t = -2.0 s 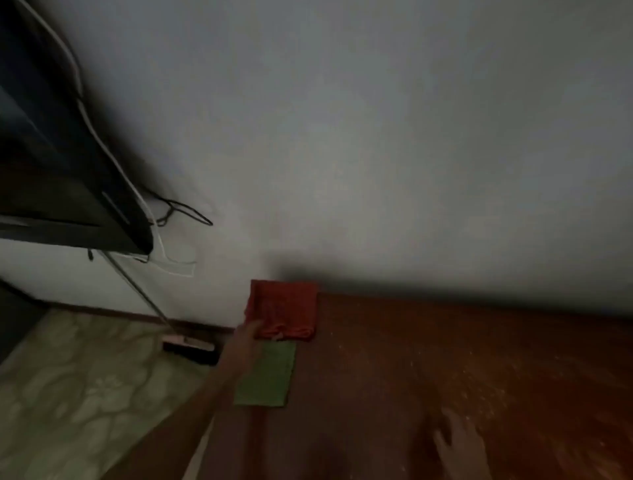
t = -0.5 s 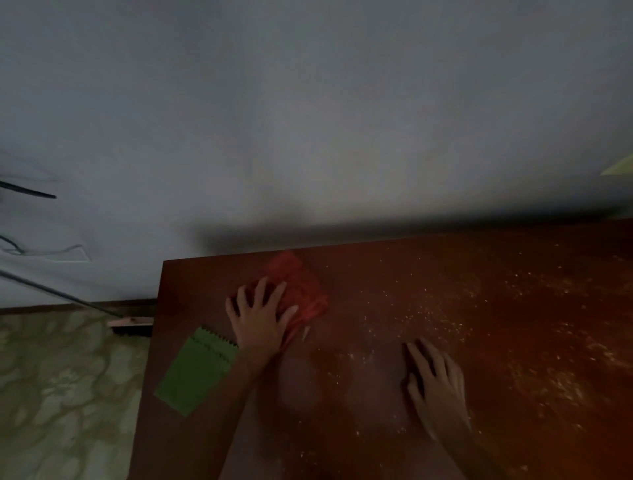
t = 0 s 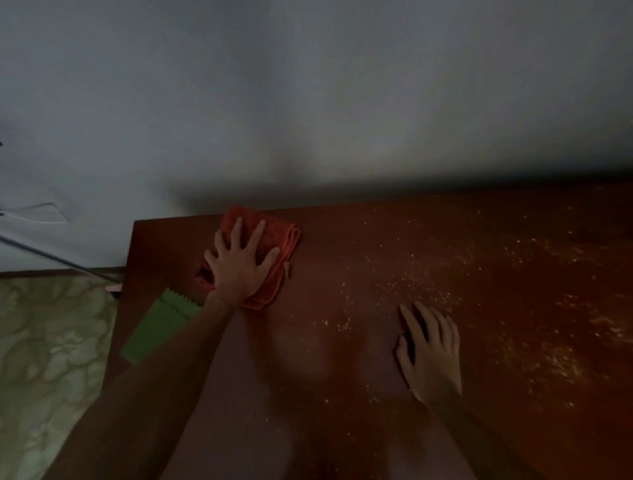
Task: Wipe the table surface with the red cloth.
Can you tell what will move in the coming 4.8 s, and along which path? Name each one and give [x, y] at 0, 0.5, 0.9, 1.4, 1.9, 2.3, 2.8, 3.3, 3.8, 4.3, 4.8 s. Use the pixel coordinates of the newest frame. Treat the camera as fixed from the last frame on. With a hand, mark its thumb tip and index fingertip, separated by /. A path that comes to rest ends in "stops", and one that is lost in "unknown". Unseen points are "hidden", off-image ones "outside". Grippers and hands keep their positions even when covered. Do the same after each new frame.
red cloth: [251, 257] [328, 311] [272, 268] [329, 247] [320, 265] [214, 244] [330, 318] [303, 302] [338, 299] [482, 280] [338, 262]
left hand: [277, 250]/[261, 225] [357, 311]/[333, 275] [275, 258]/[258, 242] [361, 243]/[338, 215] [336, 266]/[324, 244] [215, 233]/[189, 225] [365, 325]/[348, 287] [322, 289]/[301, 265] [361, 284]/[329, 268] [524, 272]/[487, 248] [351, 248]/[322, 233]
right hand: [405, 336]/[407, 310] [406, 335]/[409, 310] [409, 333]/[412, 308] [410, 337]/[409, 312] [411, 336]/[411, 314] [409, 335]/[410, 310] [412, 335]/[416, 307] [423, 332]/[426, 300] [558, 268]/[558, 244] stops

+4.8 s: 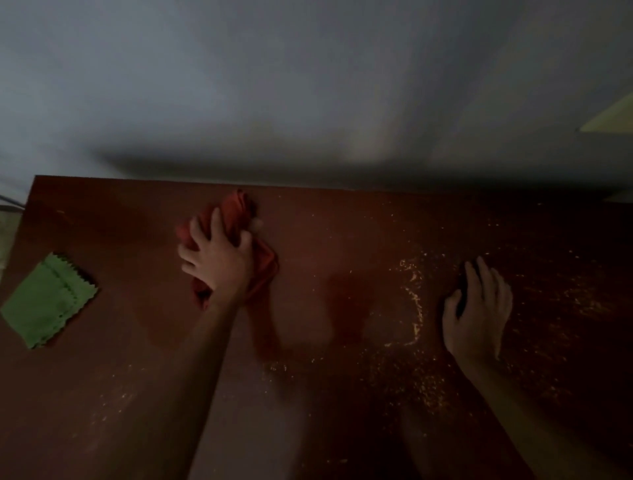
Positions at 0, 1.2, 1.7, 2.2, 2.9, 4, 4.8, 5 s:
red cloth: [228, 249] [322, 235] [319, 289] [371, 286] [291, 229] [379, 228] [493, 321] [562, 322]
left hand: [246, 236]/[218, 215] [343, 233]/[331, 197] [353, 282]/[324, 252] [392, 287]/[381, 248] [312, 221]/[287, 196] [396, 234]/[394, 195] [538, 324]/[497, 285] [611, 339]/[571, 288]
right hand: [461, 290]/[474, 266] [466, 293]/[477, 265] [464, 292]/[475, 265] [466, 295]/[474, 266] [632, 310]/outside outside outside outside

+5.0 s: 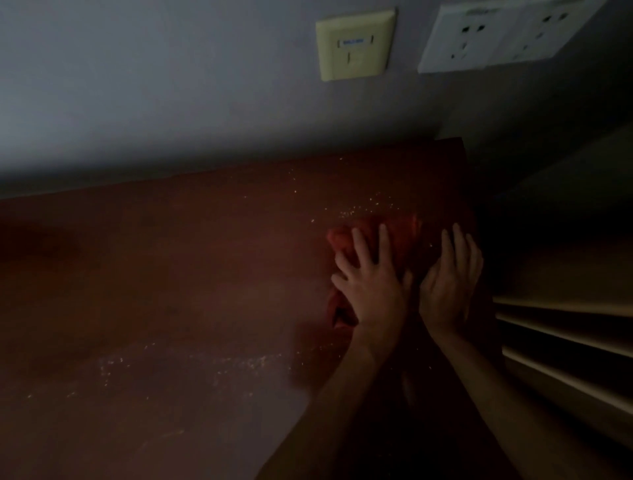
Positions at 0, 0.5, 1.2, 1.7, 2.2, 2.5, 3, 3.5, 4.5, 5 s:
red cloth: [371, 269] [225, 260] [362, 207] [337, 199] [325, 301] [424, 291] [393, 299] [311, 210] [349, 256] [421, 295]
left hand: [411, 276]/[376, 235] [241, 248]/[208, 225] [392, 215]/[387, 170] [352, 211]/[360, 169] [358, 295]/[327, 265] [464, 306]/[435, 262] [417, 310]/[416, 271] [340, 200]/[312, 172] [383, 267]/[367, 227] [441, 310]/[459, 271]
right hand: [438, 259]/[448, 234] [437, 260]/[448, 232] [440, 263]/[448, 232] [457, 267]/[459, 233] [487, 275]/[489, 256] [507, 287]/[489, 275] [506, 290]/[506, 279] [495, 288]/[476, 293] [496, 319]/[473, 322] [503, 344]/[488, 339]

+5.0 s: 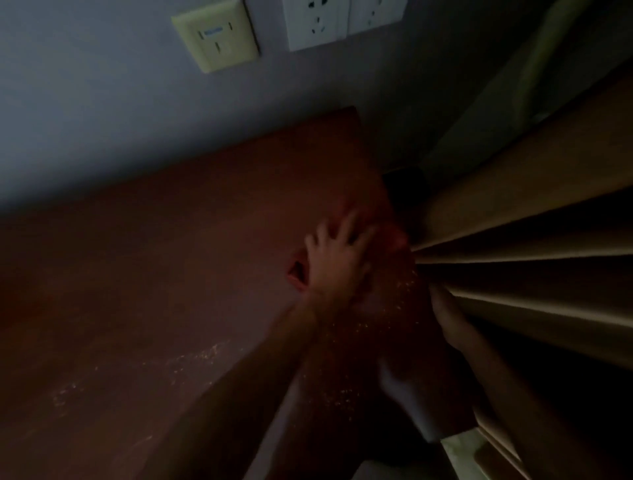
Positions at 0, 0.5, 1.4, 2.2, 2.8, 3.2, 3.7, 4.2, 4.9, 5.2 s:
red cloth: [346, 253] [330, 267] [370, 303] [375, 293] [352, 312] [376, 325] [356, 374] [383, 384] [278, 400] [355, 343]
left hand: [366, 262]/[373, 224] [359, 277]/[356, 235] [372, 338]/[403, 306] [392, 322]/[408, 275] [345, 335]/[389, 304] [394, 364]/[420, 322] [399, 376]/[366, 340] [420, 403]/[413, 365] [315, 419]/[287, 382] [391, 370]/[373, 325]
right hand: [429, 281]/[420, 280] [440, 305]/[434, 308] [454, 330]/[446, 330] [455, 331]/[446, 336] [454, 331]/[443, 338] [460, 331]/[448, 335] [457, 330]/[448, 333] [445, 328]/[447, 318] [393, 322]/[386, 294] [410, 328]/[412, 293]

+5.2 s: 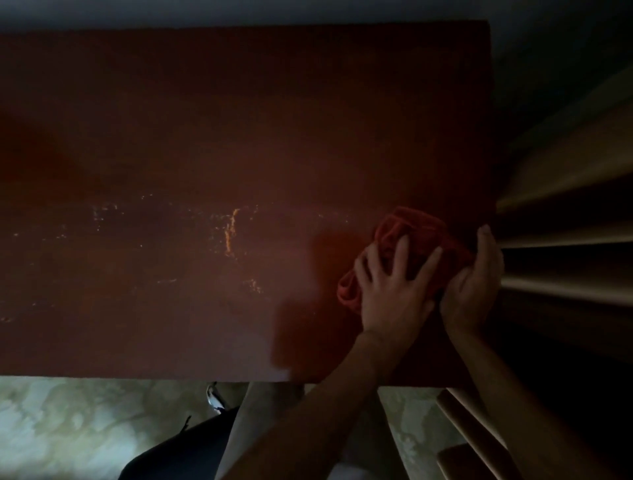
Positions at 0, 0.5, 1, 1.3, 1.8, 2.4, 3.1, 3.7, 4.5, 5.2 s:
red cloth: [404, 263] [272, 229] [236, 236] [349, 264] [177, 301] [187, 287] [146, 233] [102, 239] [109, 218] [46, 294]
left hand: [433, 302]/[433, 249] [303, 242]/[281, 200] [269, 238]/[239, 200] [383, 298]/[362, 243] [201, 315]/[182, 274] [222, 302]/[204, 261] [176, 245]/[152, 205] [137, 246]/[108, 212] [143, 224]/[110, 186] [79, 304]/[45, 267]
right hand: [469, 266]/[484, 231] [459, 260]/[467, 232] [456, 257]/[466, 229] [452, 256]/[466, 229] [430, 254]/[448, 226] [274, 226]/[271, 197] [293, 223]/[293, 193] [289, 223]/[292, 192] stops

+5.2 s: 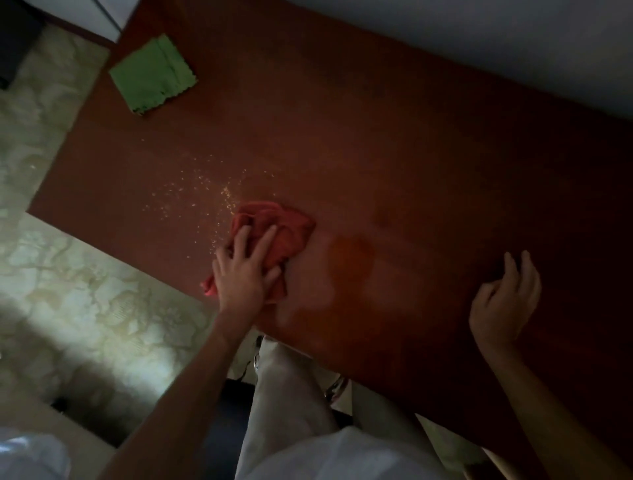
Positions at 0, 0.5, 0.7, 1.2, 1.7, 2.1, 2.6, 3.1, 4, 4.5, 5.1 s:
red cloth: [260, 250] [268, 254] [268, 248] [139, 205] [283, 240] [244, 181] [133, 173] [205, 239] [188, 216] [94, 162] [59, 173]
left hand: [278, 269]/[270, 228] [286, 285]/[284, 236] [278, 283]/[284, 233] [161, 221]/[149, 185] [303, 269]/[306, 228] [265, 199]/[260, 158] [151, 187]/[148, 150] [214, 270]/[219, 224] [199, 247]/[208, 205] [114, 177]/[106, 138] [83, 187]/[71, 148]
right hand: [497, 283]/[511, 257] [319, 252]/[333, 225] [317, 253]/[333, 223] [318, 250]/[334, 224] [324, 258]/[345, 229] [325, 251]/[344, 227] [275, 224]/[299, 199] [255, 232]/[280, 218] stops

